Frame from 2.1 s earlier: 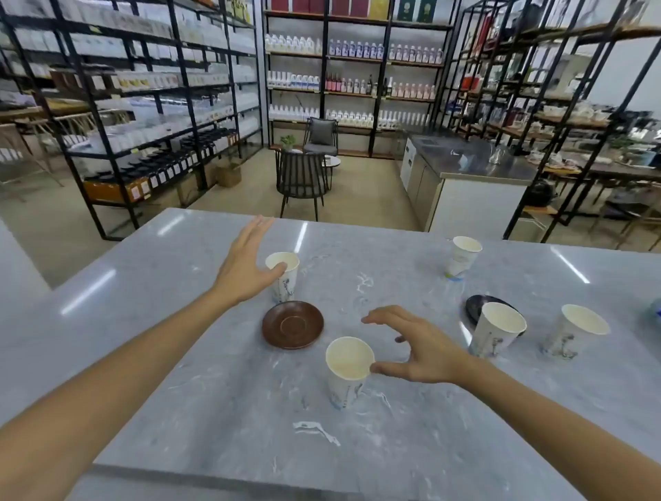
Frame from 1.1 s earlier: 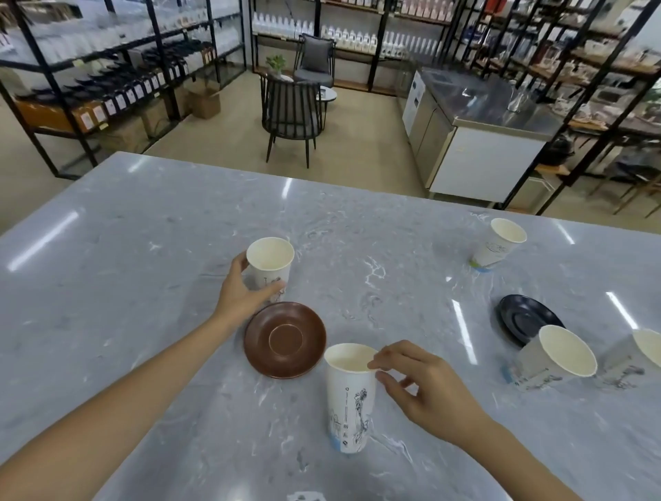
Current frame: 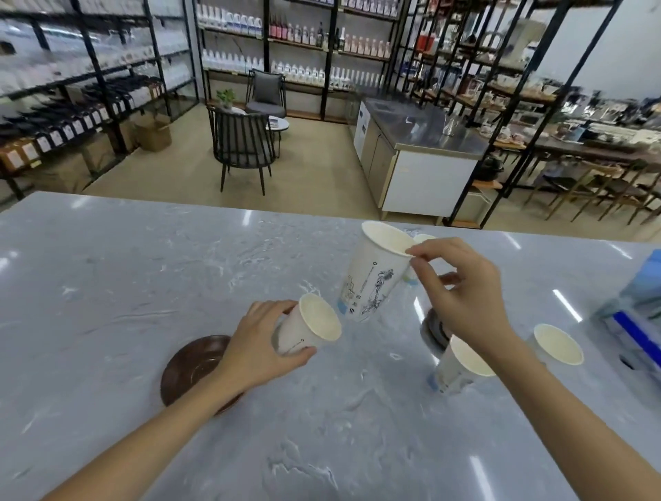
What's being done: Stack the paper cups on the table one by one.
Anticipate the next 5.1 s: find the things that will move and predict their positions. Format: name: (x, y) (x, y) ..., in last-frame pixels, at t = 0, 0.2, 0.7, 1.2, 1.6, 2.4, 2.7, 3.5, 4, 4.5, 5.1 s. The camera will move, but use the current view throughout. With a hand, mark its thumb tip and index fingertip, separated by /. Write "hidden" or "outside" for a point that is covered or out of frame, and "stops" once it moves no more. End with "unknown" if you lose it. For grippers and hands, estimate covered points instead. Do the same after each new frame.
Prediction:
white paper cup with tower drawing: (307, 324) (359, 337) (457, 335) (433, 329) (433, 414) (626, 446) (652, 446) (638, 464) outside (577, 500) (578, 449)
white paper cup with black sketch: (374, 271) (399, 279) (443, 293) (402, 299) (376, 379) (540, 394) (569, 396) (550, 410) (498, 451) (488, 450) (509, 406)
white paper cup with blue-green base: (419, 253) (419, 253) (419, 253) (419, 253) (421, 259) (595, 333) (617, 340) (573, 400) (510, 441) (501, 442) (519, 398)
white paper cup with statue drawing: (460, 367) (460, 367) (460, 367) (460, 367) (460, 367) (460, 367) (460, 367) (460, 367) (468, 366) (497, 377) (568, 346)
left hand: (314, 353)/(298, 306) (372, 362)/(349, 313) (470, 329)/(435, 300) (447, 327)/(411, 306) (445, 412)/(401, 394) (644, 439)/(581, 413) outside/(600, 407) (651, 454)/(594, 429) (609, 496)/(538, 479) (595, 494)/(526, 476) (592, 443)/(541, 424)
right hand: (418, 261)/(409, 256) (446, 267)/(439, 262) (494, 293)/(487, 288) (465, 255)/(456, 248) (444, 254)/(437, 252) outside outside (652, 409)/(631, 405) (511, 358)/(496, 362) (526, 353)/(515, 357) (624, 315)/(615, 316)

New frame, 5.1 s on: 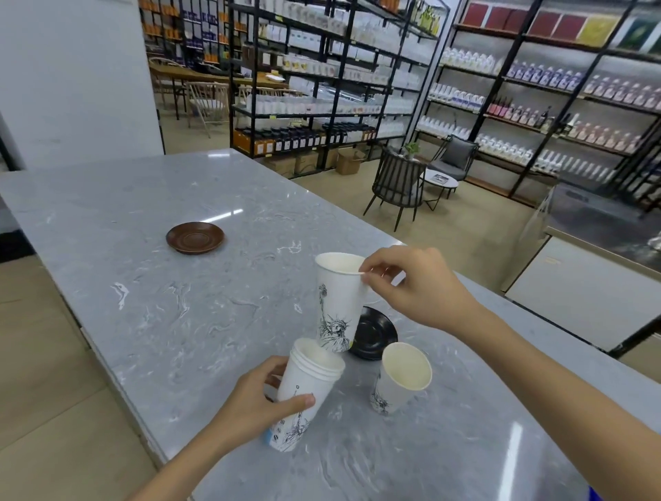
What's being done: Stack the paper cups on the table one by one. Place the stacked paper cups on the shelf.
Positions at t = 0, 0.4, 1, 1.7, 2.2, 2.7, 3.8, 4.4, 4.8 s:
white paper cup with tower drawing: (302, 401) (317, 384) (326, 391) (330, 411) (323, 414) (336, 415) (279, 350) (175, 276) (86, 230)
white paper cup with black sketch: (314, 370) (324, 348) (338, 358) (341, 376) (336, 378) (349, 382) (288, 312) (184, 243) (91, 199)
white paper cup with blue-green base: (317, 358) (325, 342) (339, 353) (343, 370) (338, 373) (351, 376) (291, 304) (189, 238) (98, 196)
white paper cup with statue drawing: (340, 301) (329, 318) (344, 341) (347, 359) (341, 363) (353, 372) (292, 297) (190, 231) (99, 190)
white paper cup with statue drawing and green mark: (400, 378) (400, 378) (400, 378) (398, 391) (406, 351) (372, 325) (301, 285) (203, 226) (113, 187)
left hand: (312, 402)/(300, 370) (323, 377)/(311, 349) (337, 391)/(323, 359) (337, 408)/(327, 377) (332, 412)/(322, 380) (344, 413)/(334, 368) (276, 391)/(270, 343) (172, 307)/(172, 280) (89, 260)/(88, 241)
right hand: (370, 275)/(363, 273) (356, 316)/(348, 313) (382, 371)/(371, 355) (418, 375)/(413, 370) (431, 320)/(428, 317) (409, 316)/(406, 314) (323, 316)/(325, 290) (211, 245)/(209, 217) (124, 201)/(115, 175)

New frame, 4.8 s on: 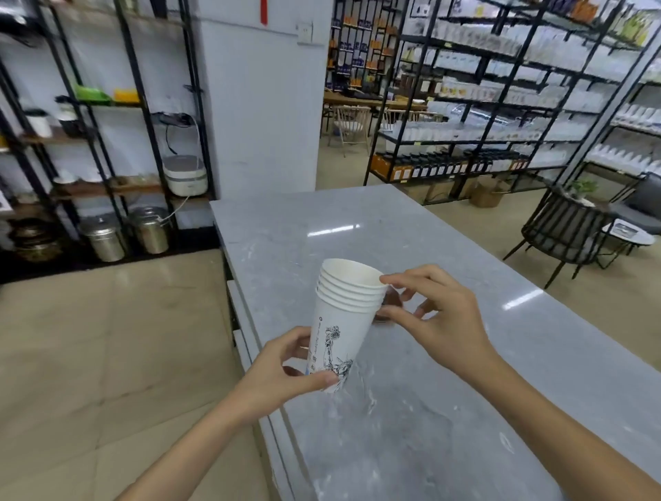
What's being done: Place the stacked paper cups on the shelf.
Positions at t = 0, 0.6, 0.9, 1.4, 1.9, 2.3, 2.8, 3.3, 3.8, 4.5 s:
white paper cup with tower drawing: (339, 339) (201, 235) (139, 170) (112, 109) (123, 60) (120, 40) (116, 9) (138, 1) outside (159, 2)
white paper cup with black sketch: (347, 301) (188, 194) (122, 132) (95, 71) (113, 29) (110, 12) outside outside outside outside
white paper cup with blue-green base: (349, 293) (187, 188) (120, 126) (93, 65) (112, 24) (109, 8) outside outside outside outside
white paper cup with statue drawing: (350, 286) (184, 180) (116, 118) (90, 60) (110, 19) (108, 4) outside outside outside outside
white paper cup with statue drawing and green mark: (353, 275) (193, 176) (126, 114) (95, 58) (112, 17) (110, 2) outside outside outside outside
left hand: (337, 377)/(329, 341) (198, 261)/(197, 238) (136, 197)/(130, 174) (112, 125)/(105, 110) (122, 72)/(116, 59) (121, 51)/(115, 43) (115, 16)/(111, 9) (138, 9)/outside (160, 2)/outside (162, 14)/(156, 4)
right hand: (384, 312)/(383, 282) (224, 203)/(220, 177) (149, 138)/(148, 116) (119, 78)/(114, 58) (132, 35)/(129, 21) (125, 17)/(122, 2) outside outside outside outside

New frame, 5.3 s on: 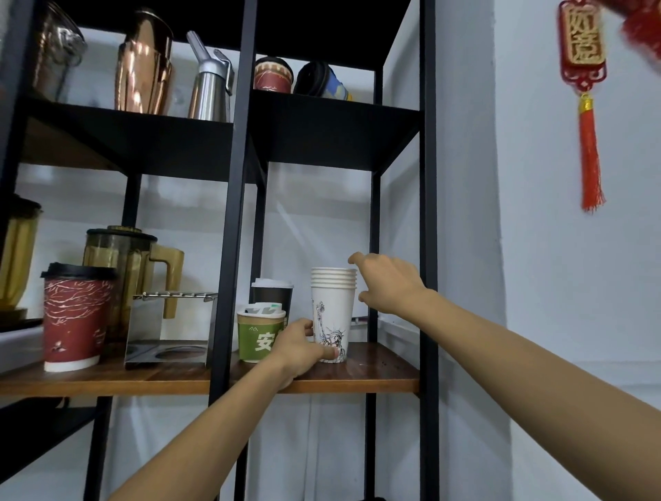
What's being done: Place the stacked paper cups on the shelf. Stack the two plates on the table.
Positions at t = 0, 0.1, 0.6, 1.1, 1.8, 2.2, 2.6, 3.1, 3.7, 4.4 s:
left hand: (336, 357)/(321, 329) (335, 360)/(320, 330) (331, 332)/(311, 290) (332, 418)/(338, 363) outside unknown
right hand: (369, 288)/(354, 258) (368, 292)/(355, 264) (377, 309)/(372, 279) (394, 406)/(402, 347) outside unknown

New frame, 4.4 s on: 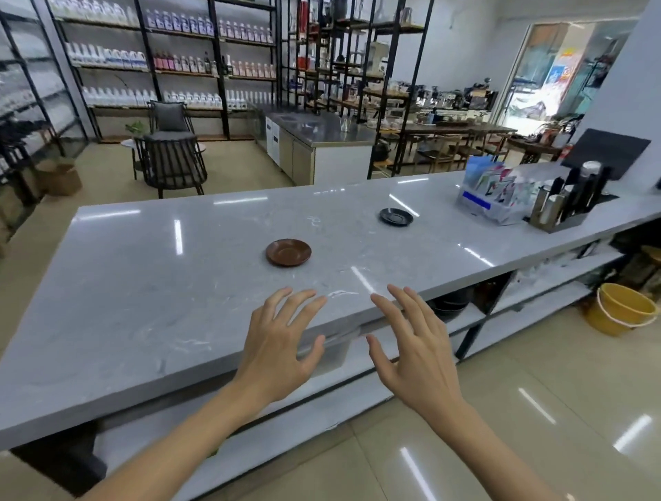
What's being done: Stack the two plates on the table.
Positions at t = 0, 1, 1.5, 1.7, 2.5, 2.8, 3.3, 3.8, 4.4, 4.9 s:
black saucer: (396, 217) (396, 217) (396, 217) (396, 217) (397, 218) (396, 220) (404, 214) (380, 226) (314, 243) (289, 246)
left hand: (320, 338)/(320, 300) (430, 269)/(422, 249) (416, 233)/(400, 225) (407, 229)/(397, 216) (398, 218)/(373, 207) (399, 222)/(383, 208) (409, 217)/(393, 197) (387, 229)/(362, 208) (316, 250)/(292, 227) (292, 252)/(276, 222)
right hand: (373, 338)/(378, 296) (460, 264)/(459, 242) (448, 239)/(446, 222) (441, 228)/(438, 213) (404, 210)/(401, 203) (404, 215)/(397, 206) (413, 215)/(397, 196) (392, 227)/(370, 204) (324, 245)/(307, 217) (296, 251)/(281, 224)

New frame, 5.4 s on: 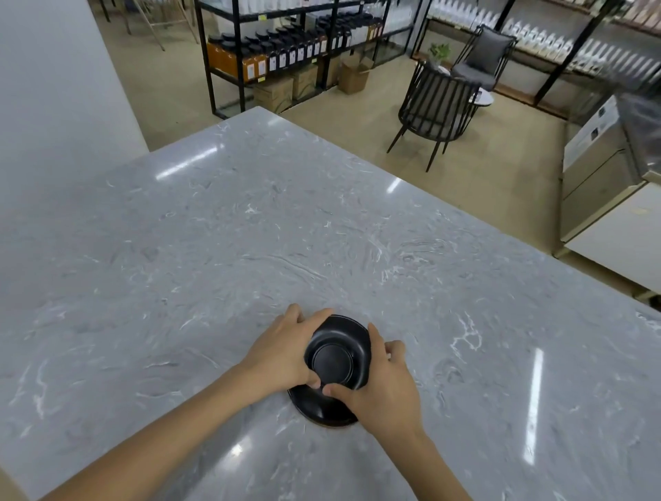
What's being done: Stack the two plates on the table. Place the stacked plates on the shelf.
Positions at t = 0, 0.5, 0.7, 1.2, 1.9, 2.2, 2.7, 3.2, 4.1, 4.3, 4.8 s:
black saucer: (333, 369) (332, 373) (332, 375) (332, 385) outside outside outside outside outside outside outside
left hand: (322, 383)/(337, 307) (325, 388)/(322, 307) (323, 392)/(326, 313) (324, 408)/(330, 320) outside/(311, 429) outside outside outside outside outside outside
right hand: (320, 394)/(368, 322) (324, 386)/(380, 325) (325, 387)/(382, 330) (322, 413)/(376, 338) outside/(337, 435) outside/(282, 500) outside outside outside outside outside

